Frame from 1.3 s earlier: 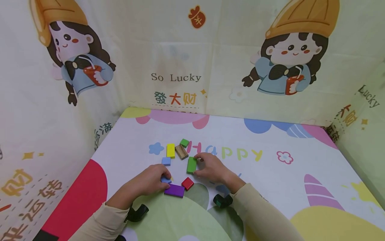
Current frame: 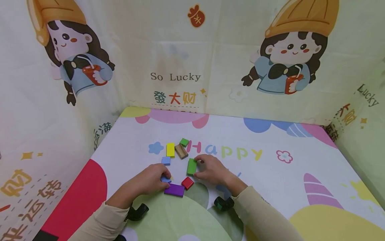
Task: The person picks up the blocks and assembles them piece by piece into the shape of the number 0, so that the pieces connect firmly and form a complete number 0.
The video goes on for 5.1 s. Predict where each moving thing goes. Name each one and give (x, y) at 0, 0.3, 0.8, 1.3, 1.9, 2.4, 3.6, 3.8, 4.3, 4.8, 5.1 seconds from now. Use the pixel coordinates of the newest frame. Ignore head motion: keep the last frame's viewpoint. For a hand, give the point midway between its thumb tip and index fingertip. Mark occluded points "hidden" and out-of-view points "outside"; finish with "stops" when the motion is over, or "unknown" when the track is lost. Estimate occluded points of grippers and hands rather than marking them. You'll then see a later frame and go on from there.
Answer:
right hand: (194, 169) (194, 170) (194, 170) (194, 171) (194, 172) (194, 172) (193, 172) (194, 171) (193, 162) (192, 149) (190, 146)

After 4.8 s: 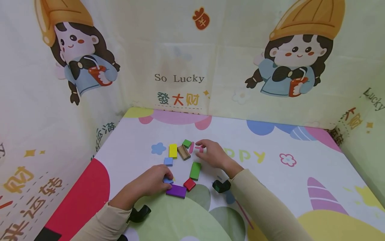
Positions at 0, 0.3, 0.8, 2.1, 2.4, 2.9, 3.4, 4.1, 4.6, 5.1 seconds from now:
small green square block: (186, 143) (186, 143) (186, 143) (186, 143) (186, 143) (189, 144) (192, 144) (192, 145) (193, 148) (193, 151)
right hand: (195, 150) (193, 147) (190, 145) (186, 144) (186, 144) (189, 144) (191, 144) (191, 146) (191, 150) (192, 153)

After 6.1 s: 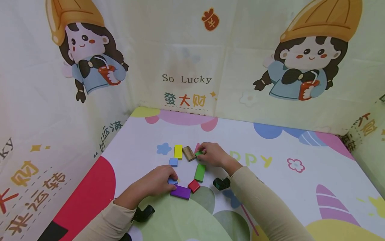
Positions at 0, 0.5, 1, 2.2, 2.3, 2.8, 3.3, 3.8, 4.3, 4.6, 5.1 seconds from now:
right hand: (197, 156) (197, 157) (197, 158) (197, 159) (197, 159) (197, 157) (199, 159) (198, 164) (197, 171) (196, 176) (196, 178)

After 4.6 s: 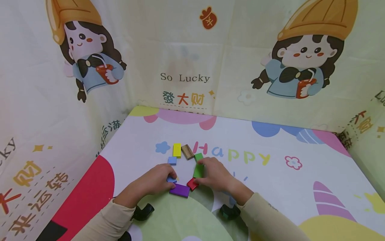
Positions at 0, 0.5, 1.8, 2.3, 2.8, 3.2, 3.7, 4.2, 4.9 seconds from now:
left hand: (174, 186) (174, 187) (177, 163) (178, 153) (179, 151) stops

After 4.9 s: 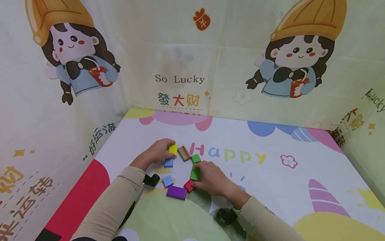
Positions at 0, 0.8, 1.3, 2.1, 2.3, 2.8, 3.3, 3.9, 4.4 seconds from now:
long yellow block: (173, 149) (172, 149) (171, 151) (169, 156) (169, 157) (166, 160) (163, 166) (160, 170) (161, 169)
left hand: (174, 150) (174, 151) (173, 152) (170, 158) (170, 159) (167, 163) (164, 170) (162, 173) (162, 173)

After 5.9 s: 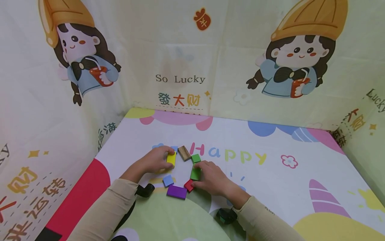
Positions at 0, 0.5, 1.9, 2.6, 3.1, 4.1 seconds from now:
long yellow block: (171, 159) (171, 161) (170, 162) (170, 164) stops
left hand: (172, 161) (172, 164) (169, 164) (168, 166) stops

